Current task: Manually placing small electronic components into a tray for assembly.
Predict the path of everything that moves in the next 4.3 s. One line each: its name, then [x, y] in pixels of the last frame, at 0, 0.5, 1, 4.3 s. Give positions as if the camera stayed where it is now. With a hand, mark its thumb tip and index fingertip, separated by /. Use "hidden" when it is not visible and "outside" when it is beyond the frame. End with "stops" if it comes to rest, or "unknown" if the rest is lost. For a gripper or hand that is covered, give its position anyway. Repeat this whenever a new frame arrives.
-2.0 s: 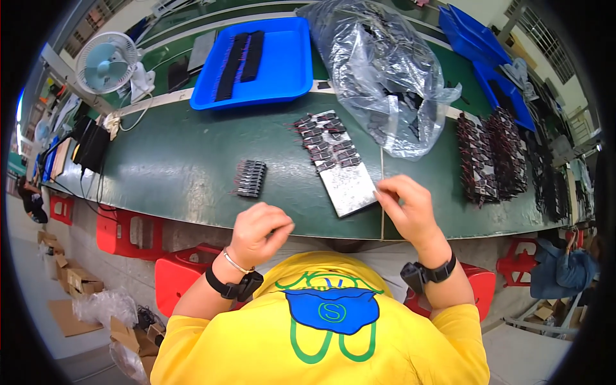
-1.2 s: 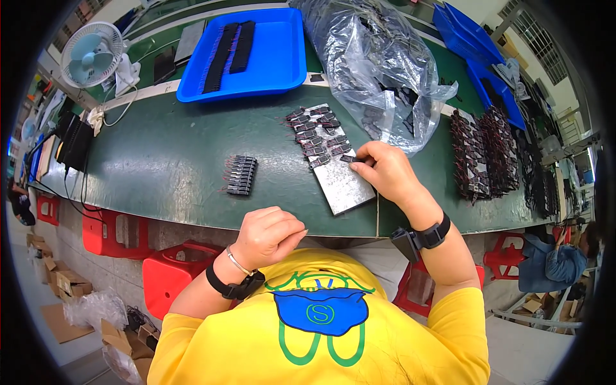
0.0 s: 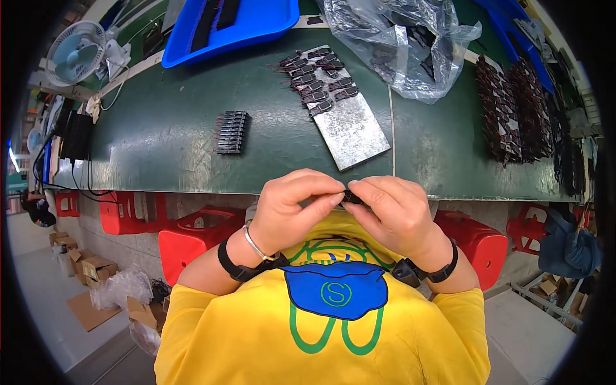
small black wired component: [350, 196] [343, 196] [344, 200] [334, 181]
left hand: [334, 196]/[337, 185] [328, 200]/[332, 188] [333, 194]/[338, 192] [306, 178]/[310, 182]
right hand: [354, 205]/[356, 187] [356, 205]/[355, 194] [362, 207]/[354, 196] [418, 82]/[422, 71]

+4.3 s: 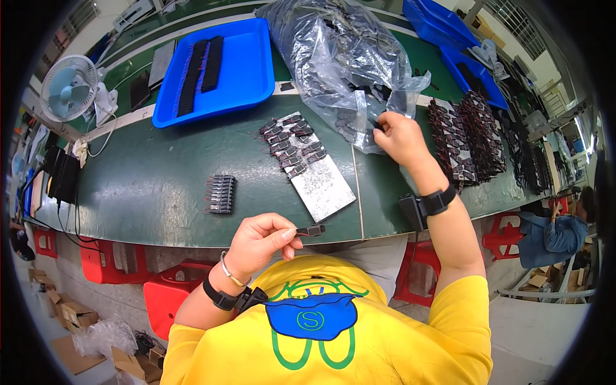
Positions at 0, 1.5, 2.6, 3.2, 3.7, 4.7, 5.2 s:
small black wired component: [313, 231] [329, 247] [321, 250] [324, 261] [327, 260] [306, 243] [303, 234]
small black plastic cover: [378, 126] [334, 247] [322, 249] [324, 260] [327, 260] [308, 243] [304, 233]
left hand: [289, 230]/[293, 233] [315, 247]/[323, 247] [317, 261]/[315, 254] [312, 266]/[314, 259] [318, 268]/[320, 259] [292, 243]/[294, 238] [290, 232]/[292, 229]
right hand: [377, 135]/[380, 124] [342, 254]/[341, 240] [336, 258]/[332, 247] [331, 269]/[332, 254] [332, 267]/[337, 258] [314, 258]/[317, 246] [308, 246]/[313, 236]

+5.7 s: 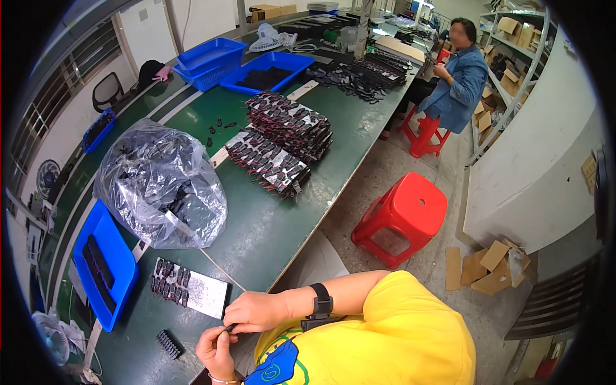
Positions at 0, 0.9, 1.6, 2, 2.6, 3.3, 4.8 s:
small black wired component: [230, 328] [230, 330] [230, 330] [231, 329] [243, 329] [246, 326] [180, 353]
small black plastic cover: [231, 327] [231, 329] [231, 330] [231, 328] [246, 327] [249, 324] [183, 351]
left hand: [223, 333]/[222, 330] [223, 334]/[222, 331] [223, 335]/[222, 331] [224, 336]/[222, 332] [242, 333]/[238, 329] [247, 334]/[243, 328] [185, 356]/[175, 354]
right hand: [237, 334]/[234, 326] [237, 335]/[234, 327] [238, 335]/[234, 328] [240, 336]/[234, 328] [253, 334]/[245, 326] [255, 327]/[251, 322] [257, 283]/[256, 283]

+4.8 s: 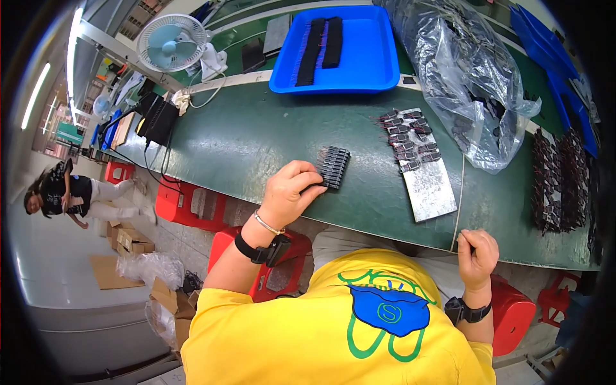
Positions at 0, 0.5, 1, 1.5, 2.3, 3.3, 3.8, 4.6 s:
small black wired component: [411, 166] [411, 166] [410, 165] [413, 198] [419, 238] stops
left hand: [321, 188]/[318, 178] [354, 221]/[353, 215] [372, 232]/[372, 228] [393, 200]/[397, 191] [406, 235]/[412, 228] [407, 243]/[410, 233] [411, 234]/[410, 233] [409, 225]/[412, 231]
right hand: [462, 236]/[464, 236] [438, 202]/[438, 191] [417, 172]/[415, 161] [420, 206]/[422, 191] [417, 247]/[425, 232] [419, 251]/[424, 241] [422, 247]/[424, 239] [424, 250]/[429, 235]

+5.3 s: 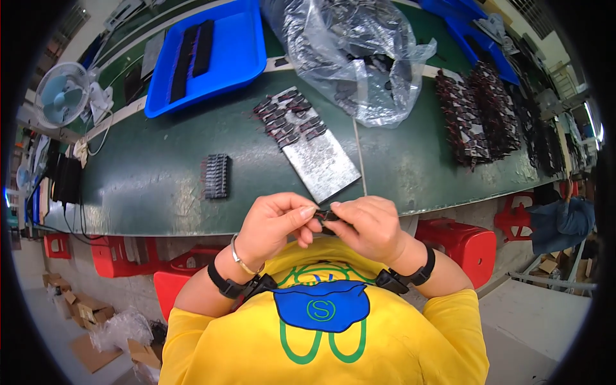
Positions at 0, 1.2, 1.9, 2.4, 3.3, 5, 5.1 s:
small black wired component: [327, 216] [317, 206] [316, 207] [316, 208] [325, 221] [330, 237] [330, 240]
small black plastic cover: hidden hidden [390, 113] [384, 114] [330, 223] [332, 236] [332, 239]
left hand: [308, 208]/[315, 210] [293, 203]/[301, 203] unknown
right hand: [333, 222]/[339, 208] [380, 69]/[376, 65] [386, 117]/[387, 109] [389, 118]/[390, 112] [340, 229]/[338, 215] [339, 246]/[339, 227] [338, 245]/[339, 230]

